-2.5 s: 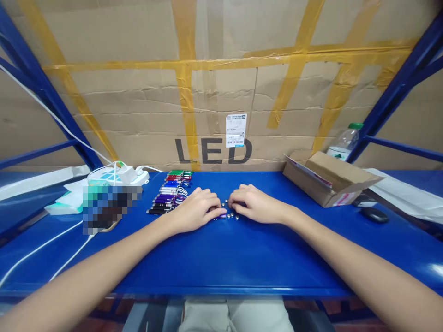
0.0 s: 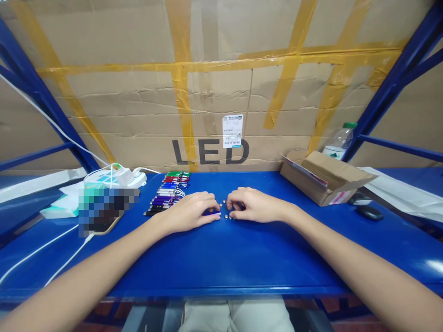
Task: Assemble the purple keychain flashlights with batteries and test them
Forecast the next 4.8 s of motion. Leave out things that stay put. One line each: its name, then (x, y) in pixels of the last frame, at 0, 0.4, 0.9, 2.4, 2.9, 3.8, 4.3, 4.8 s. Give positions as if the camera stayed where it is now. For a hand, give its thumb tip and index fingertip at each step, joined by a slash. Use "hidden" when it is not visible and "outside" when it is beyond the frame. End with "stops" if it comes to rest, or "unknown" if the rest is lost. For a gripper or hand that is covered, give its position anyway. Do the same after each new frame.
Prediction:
purple flashlight body: (214, 215) (206, 195) (203, 194) (203, 195) (207, 199) stops
left hand: (221, 217)/(218, 214) (216, 193)/(215, 193) (212, 190)/(212, 190) (212, 193)/(212, 191) (217, 197)/(216, 196) (221, 200)/(219, 198) stops

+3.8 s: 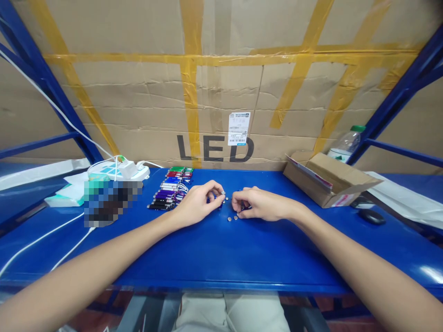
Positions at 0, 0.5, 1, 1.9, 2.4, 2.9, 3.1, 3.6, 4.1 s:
purple flashlight body: (214, 197) (215, 198) (214, 197) (214, 197) (219, 202) (220, 204) (221, 204) (221, 205) (220, 201)
left hand: (225, 197)/(224, 195) (226, 200)/(225, 198) (226, 199)/(224, 198) (226, 202)/(223, 198) (231, 206)/(230, 203) (230, 211)/(228, 207) (231, 211)/(228, 208) (231, 212)/(226, 209) (228, 207)/(226, 203)
right hand: (239, 217)/(241, 214) (241, 214)/(237, 213) (242, 214)/(242, 215) (240, 211)/(233, 205) (233, 199)/(227, 188) (231, 201)/(225, 189) (229, 201)/(225, 188) (228, 201)/(224, 188) (234, 197)/(226, 186)

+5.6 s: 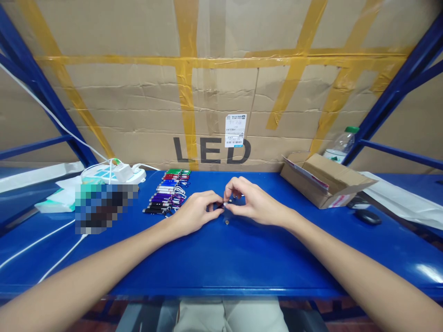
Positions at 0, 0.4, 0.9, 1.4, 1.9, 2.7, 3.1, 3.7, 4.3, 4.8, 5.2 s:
purple flashlight body: (217, 207) (216, 203) (214, 198) (216, 201) (218, 204) (218, 203) stops
silver button battery: (227, 221) (227, 221) (227, 222) (227, 202) (225, 203) (224, 202) (224, 202) hidden hidden hidden hidden
left hand: (223, 209)/(224, 209) (221, 207)/(224, 205) (219, 203)/(219, 202) (220, 205)/(222, 202) (223, 208)/(225, 206) (226, 208)/(224, 208) (227, 208)/(224, 209) (224, 205)/(225, 201) stops
right hand: (229, 205)/(229, 201) (231, 202)/(231, 200) (230, 225)/(228, 219) (232, 204)/(230, 201) (228, 203)/(227, 203) (226, 200)/(225, 202) (226, 198)/(225, 202) (241, 209)/(238, 209) (230, 196)/(229, 193) stops

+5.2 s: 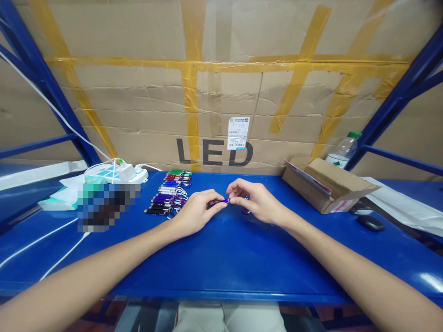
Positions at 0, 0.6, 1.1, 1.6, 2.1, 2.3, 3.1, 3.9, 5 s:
purple flashlight body: (221, 202) (219, 202) (219, 198) (219, 198) (217, 194) (217, 194) (223, 213) (221, 212) (220, 205)
left hand: (226, 204)/(226, 204) (222, 200)/(219, 202) (225, 201)/(224, 199) (225, 201)/(220, 199) (223, 195)/(224, 193) (223, 196)/(225, 194) (229, 215)/(227, 212) (228, 215)/(225, 213) (225, 206)/(226, 205)
right hand: (230, 199)/(229, 195) (227, 204)/(232, 197) (225, 192)/(232, 201) (224, 191)/(232, 203) (237, 182)/(238, 191) (240, 185)/(239, 190) (242, 191)/(242, 196) (242, 189)/(242, 189) (245, 213)/(243, 211)

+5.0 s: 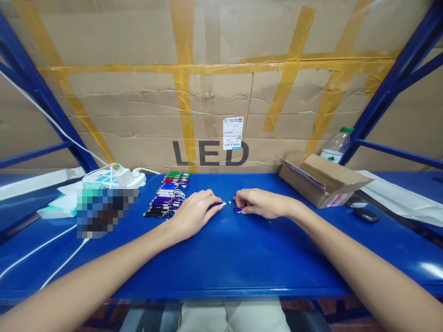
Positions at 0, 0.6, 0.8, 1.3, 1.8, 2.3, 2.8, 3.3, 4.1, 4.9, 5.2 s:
purple flashlight body: (217, 205) (219, 203) (219, 202) (217, 198) (217, 198) (218, 199) (218, 198) (217, 195) (214, 192) (222, 217) (223, 225)
purple end cap with carabiner: (238, 209) (235, 209) (234, 205) (227, 199) (228, 198) (229, 197) (228, 196) (229, 192) (226, 191) (234, 217) (235, 225)
left hand: (222, 206)/(223, 205) (225, 204)/(226, 204) (226, 204)/(226, 204) (225, 198)/(225, 199) (227, 200)/(226, 198) (226, 203)/(223, 199) (226, 201)/(223, 197) (223, 197)/(222, 195) (222, 193)/(219, 191) (227, 212)/(226, 217) (228, 224)/(227, 225)
right hand: (243, 211)/(241, 210) (238, 211)/(240, 209) (234, 205)/(233, 203) (228, 202)/(224, 203) (228, 203)/(235, 210) (226, 197)/(222, 200) (227, 196)/(224, 203) (229, 194)/(223, 196) (228, 196)/(219, 193) (236, 216)/(239, 222) (240, 227)/(242, 227)

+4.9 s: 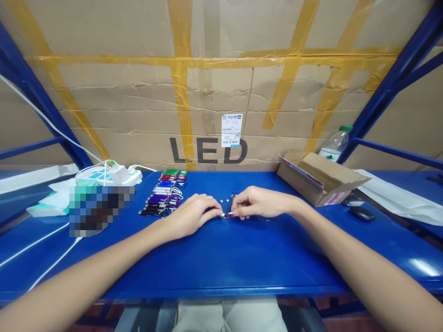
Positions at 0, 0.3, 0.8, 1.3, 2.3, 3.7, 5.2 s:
purple flashlight body: (219, 215) (220, 223) (215, 225) stops
purple end cap with carabiner: (231, 215) (233, 223) (235, 227) stops
left hand: (224, 210)/(223, 215) (226, 223)/(224, 224) (210, 199)/(208, 198) (214, 196)/(213, 194) (216, 197)/(212, 193) (218, 199)/(215, 195) (220, 204)/(222, 201)
right hand: (233, 215)/(236, 220) (237, 225)/(239, 225) (228, 201)/(218, 201) (226, 210)/(221, 209) (228, 199)/(221, 200) (232, 201)/(225, 201) (225, 196)/(217, 185)

